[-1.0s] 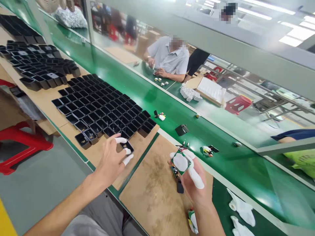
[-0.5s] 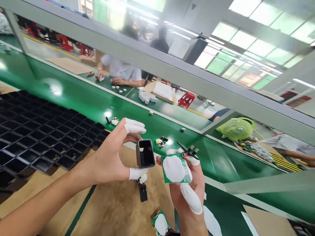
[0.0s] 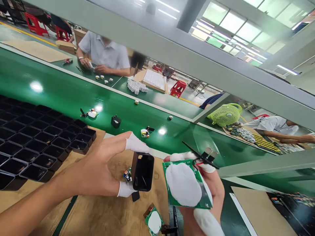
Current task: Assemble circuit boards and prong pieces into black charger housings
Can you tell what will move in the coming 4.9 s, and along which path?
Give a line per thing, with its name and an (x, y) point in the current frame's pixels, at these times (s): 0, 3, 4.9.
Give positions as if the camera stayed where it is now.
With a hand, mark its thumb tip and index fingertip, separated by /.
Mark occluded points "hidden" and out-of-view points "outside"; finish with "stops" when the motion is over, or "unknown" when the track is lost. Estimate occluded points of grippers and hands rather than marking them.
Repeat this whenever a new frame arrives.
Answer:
black charger housing: (143, 172) (135, 160) (145, 176)
green circuit board with attached black prong cap: (186, 184) (154, 156) (175, 210)
left hand: (136, 182)/(146, 151) (138, 180)/(144, 152) (135, 182)/(148, 165)
right hand: (196, 212)/(180, 154) (151, 150)/(150, 142) (165, 229)/(189, 181)

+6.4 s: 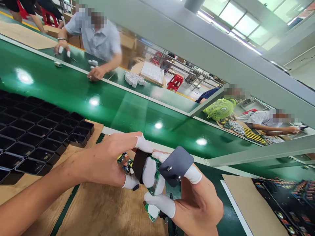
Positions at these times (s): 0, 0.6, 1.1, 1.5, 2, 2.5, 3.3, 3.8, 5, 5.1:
black charger housing: (141, 167) (141, 168) (151, 170) outside outside outside (88, 222) (85, 224) outside outside
green circuit board with attached black prong cap: (154, 174) (151, 172) (157, 170) (145, 223) outside outside (98, 214) (93, 215) outside outside
left hand: (136, 172)/(158, 159) (141, 181)/(151, 162) (146, 193)/(154, 162) outside/(141, 221) outside unknown
right hand: (143, 192)/(163, 155) (140, 184)/(152, 159) (140, 182)/(154, 152) outside outside outside outside/(100, 215) outside/(81, 230) outside outside

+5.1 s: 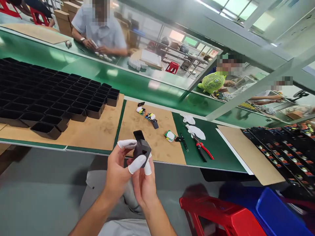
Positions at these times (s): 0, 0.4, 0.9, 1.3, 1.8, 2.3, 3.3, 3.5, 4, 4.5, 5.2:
black charger housing: (142, 152) (136, 132) (138, 136) (139, 138) stops
green circuit board with attached black prong cap: (139, 136) (136, 120) (139, 124) (140, 126) (140, 126) (139, 125) (138, 124) stops
black tweezers: (185, 142) (185, 142) (185, 142) (185, 142) (189, 150) (200, 136) (164, 133) (163, 133) (161, 138) (162, 140) (168, 141)
left hand: (146, 157)/(135, 144) (138, 132)/(129, 128) (140, 136)/(132, 130) (144, 140)/(134, 131) (146, 140)/(136, 133) (145, 138)/(135, 131) (146, 140)/(135, 131) (146, 140)/(135, 131) (147, 140)/(135, 132) (148, 141)/(135, 132) (145, 140)/(135, 133)
right hand: (144, 155)/(142, 150) (203, 151)/(210, 150) (208, 149)/(202, 153) (183, 141)/(185, 141) (187, 153)/(189, 153) (195, 139)/(200, 139) (157, 141)/(168, 141) (156, 140)/(165, 140) (152, 137)/(154, 140) (152, 139)/(147, 134) (157, 139)/(152, 140)

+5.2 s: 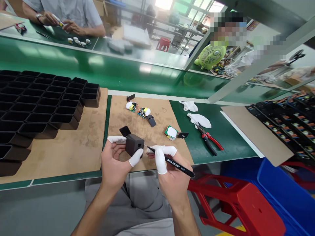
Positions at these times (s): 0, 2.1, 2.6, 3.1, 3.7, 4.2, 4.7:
black charger housing: (135, 146) hidden hidden (133, 141) (132, 142) (138, 144) (146, 140)
green circuit board with attached black prong cap: (125, 131) hidden hidden (125, 127) (124, 129) (136, 140) (149, 136)
black tweezers: (171, 162) hidden hidden hidden (197, 150) stops

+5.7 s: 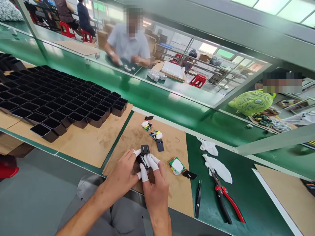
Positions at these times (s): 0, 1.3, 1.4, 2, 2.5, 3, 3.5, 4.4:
black charger housing: (143, 161) (143, 174) (143, 173) (138, 171) (141, 172) (139, 171) stops
green circuit board with attached black prong cap: (145, 156) (144, 169) (145, 169) (142, 165) (144, 169) (143, 167) (140, 167) (140, 166)
left hand: (136, 170)/(142, 161) (136, 183)/(141, 167) (137, 182)/(140, 167) (138, 179)/(136, 169) (139, 180)/(138, 170) (138, 179)/(137, 171) (135, 179)/(134, 172) (135, 177)/(136, 171)
right hand: (145, 165)/(146, 154) (149, 165)/(147, 160) (150, 168)/(147, 164) (145, 175)/(145, 168) (152, 170)/(147, 161) (144, 175)/(147, 167) (145, 179)/(139, 168) (143, 175)/(137, 169)

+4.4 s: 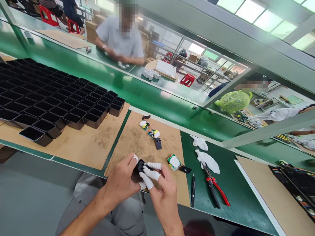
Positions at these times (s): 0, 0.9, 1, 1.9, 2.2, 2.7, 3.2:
black charger housing: (140, 169) (140, 168) (140, 168) (148, 167) (144, 168) (149, 168) (150, 168)
green circuit board with attached black prong cap: (142, 165) (142, 164) (142, 163) (151, 162) (144, 166) (150, 166) (151, 166)
left hand: (137, 176)/(138, 171) (138, 176)/(139, 168) (138, 177)/(140, 165) (132, 164)/(133, 155) (134, 164)/(134, 155) stops
right hand: (145, 174)/(140, 169) (145, 174)/(140, 166) (144, 175)/(140, 166) (155, 172)/(151, 163) (150, 177)/(146, 167) (153, 177)/(152, 166) (155, 178)/(152, 168)

